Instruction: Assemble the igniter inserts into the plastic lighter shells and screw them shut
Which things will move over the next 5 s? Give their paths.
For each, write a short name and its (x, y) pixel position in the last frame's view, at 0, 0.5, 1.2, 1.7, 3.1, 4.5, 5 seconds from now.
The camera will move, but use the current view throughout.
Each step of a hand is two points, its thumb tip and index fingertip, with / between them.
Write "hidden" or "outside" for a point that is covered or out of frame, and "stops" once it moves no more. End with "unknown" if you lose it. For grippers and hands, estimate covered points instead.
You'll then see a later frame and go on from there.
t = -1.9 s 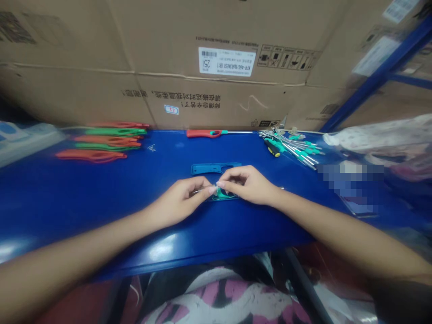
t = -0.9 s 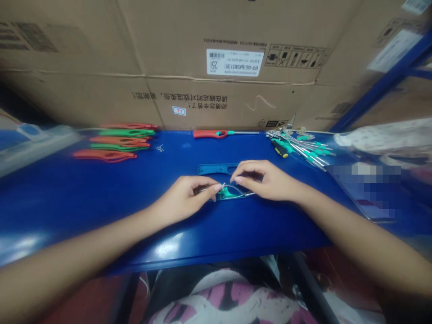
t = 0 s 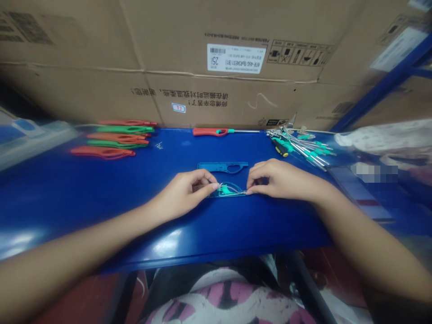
left hand: (221, 187)/(217, 188) (220, 185)/(216, 189) (214, 194)/(214, 190) (211, 195)/(213, 193) (206, 192)/(209, 189) (212, 197)/(215, 195) (213, 198)/(217, 196)
right hand: (249, 193)/(250, 194) (247, 190)/(248, 192) (238, 194)/(236, 193) (239, 192)/(239, 194) (237, 190)/(238, 192) (229, 196)/(223, 193) (229, 196)/(226, 194)

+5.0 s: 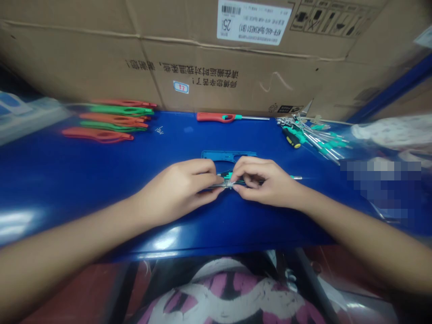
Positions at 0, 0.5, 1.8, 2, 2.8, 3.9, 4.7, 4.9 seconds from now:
left hand: (220, 190)/(223, 187) (222, 191)/(228, 187) (222, 187)/(232, 179) (223, 187)/(232, 180) (221, 190)/(233, 183) (210, 186)/(213, 183) stops
right hand: (236, 188)/(234, 186) (237, 186)/(235, 187) (242, 185)/(242, 183) (243, 185)/(244, 183) (242, 186)/(243, 187) (257, 187)/(257, 186) (258, 187)/(258, 193) (259, 188)/(260, 193)

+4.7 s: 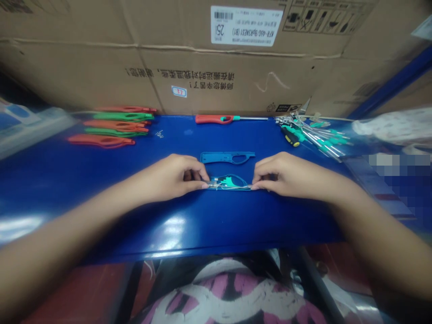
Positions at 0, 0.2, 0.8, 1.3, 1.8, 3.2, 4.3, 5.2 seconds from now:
blue lighter shell with igniter insert: (227, 184) (228, 185) (229, 184) (226, 184) (222, 186) (224, 186) (230, 184) (232, 172)
blue lighter shell cover half: (227, 157) (227, 157) (227, 157) (227, 157) (227, 157) (227, 157) (227, 157) (235, 146)
left hand: (209, 186)/(209, 184) (210, 187)/(210, 186) (212, 188)/(213, 187) (211, 188)/(214, 187) (208, 189)/(212, 189) (212, 188)/(214, 190) (217, 189)/(224, 188) (212, 171)/(220, 146)
right hand: (256, 186)/(256, 192) (257, 188)/(259, 192) (251, 187)/(258, 186) (239, 187)/(236, 180) (225, 183)/(230, 180) (230, 193)/(225, 187) (252, 183)/(249, 187) (253, 145)/(258, 146)

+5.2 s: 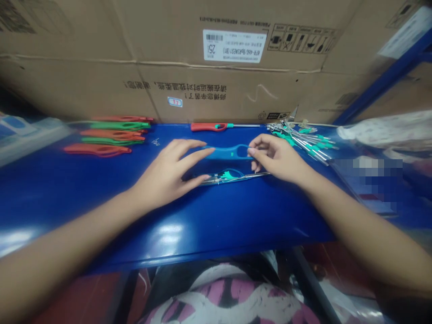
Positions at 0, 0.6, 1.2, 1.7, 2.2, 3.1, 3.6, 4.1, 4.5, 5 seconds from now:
blue lighter shell with igniter insert: (225, 178) (220, 179) (220, 175) (220, 175) (220, 178) (220, 178) (220, 178) (223, 175) (220, 170) (222, 181)
blue lighter shell cover half: (228, 153) (216, 162) (216, 162) (219, 161) (218, 171) (219, 172) (220, 173) (222, 172) (219, 168) (221, 179)
left hand: (207, 177)/(214, 154) (195, 169)/(206, 160) (200, 168)/(204, 170) (205, 172)/(208, 159) (205, 180)/(210, 168) (205, 179)/(211, 168) (204, 180)/(208, 171) (206, 180)/(206, 172) (207, 168)/(207, 175) (211, 188)/(215, 182)
right hand: (245, 152)/(250, 153) (244, 180)/(247, 178) (239, 179)/(244, 177) (240, 166)/(240, 165) (242, 178)/(244, 176) (243, 180)/(246, 177) (241, 181)/(246, 177) (241, 176)/(246, 174) (241, 172)/(237, 161) (235, 180)/(233, 178)

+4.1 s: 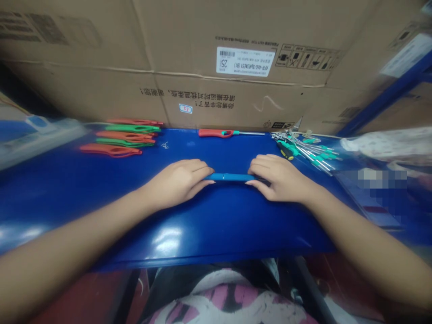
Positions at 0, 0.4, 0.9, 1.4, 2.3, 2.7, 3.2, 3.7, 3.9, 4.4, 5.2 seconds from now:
blue lighter shell with igniter insert: (229, 180) (228, 174) (230, 186) (221, 164) (224, 174) (225, 173) (226, 175) (230, 179) (231, 182) (227, 184) (237, 192)
blue lighter shell cover half: (229, 176) (226, 173) (228, 183) (219, 162) (222, 173) (222, 172) (223, 174) (228, 178) (229, 182) (224, 183) (235, 191)
black and yellow screwdriver: (286, 152) (286, 152) (286, 152) (286, 152) (286, 152) (286, 152) (286, 152) (286, 152) (286, 152) (285, 147) (228, 130)
left hand: (213, 184)/(213, 176) (216, 172)/(214, 179) (219, 191)/(222, 186) (207, 168)/(208, 166) (219, 178)/(212, 181) (219, 176)/(206, 190) (220, 178)/(209, 188) (216, 177)/(217, 178) (217, 187)/(220, 177) (209, 187)/(213, 179) (213, 198)/(222, 185)
right hand: (247, 182)/(251, 180) (247, 178)/(243, 167) (242, 185)/(239, 183) (263, 163)/(261, 157) (250, 180)/(244, 177) (256, 174)/(248, 172) (256, 175)/(248, 173) (246, 184)/(250, 182) (249, 184)/(256, 180) (276, 151)/(282, 146) (222, 135)/(223, 134)

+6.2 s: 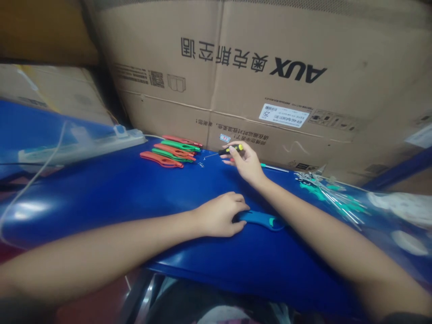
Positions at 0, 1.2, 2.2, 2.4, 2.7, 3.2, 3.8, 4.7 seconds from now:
blue lighter shell with igniter insert: (261, 220) (268, 223) (280, 219) (281, 220) (281, 219) (280, 220) (265, 218) (265, 220)
blue lighter shell cover half: (260, 219) (266, 222) (279, 219) (279, 219) (279, 219) (278, 219) (264, 218) (264, 220)
black and yellow screwdriver: (229, 150) (275, 169) (306, 187) (305, 188) (305, 188) (307, 189) (317, 202) (313, 195)
small silver screw: (204, 159) (237, 176) (262, 216) (263, 215) (264, 216) (265, 218) (264, 229) (267, 216)
left hand: (245, 223)/(251, 214) (253, 232)/(257, 217) (265, 225)/(267, 218) (264, 223)/(266, 222) (264, 224)/(268, 222) (264, 227)/(269, 223) (263, 236)/(266, 237) (254, 232)/(260, 210)
right hand: (229, 147)/(229, 146) (287, 162)/(283, 162) (308, 174)/(306, 173) (307, 175)/(304, 173) (308, 174)/(305, 174) (310, 175)/(306, 174) (285, 215)/(309, 188) (284, 209)/(308, 174)

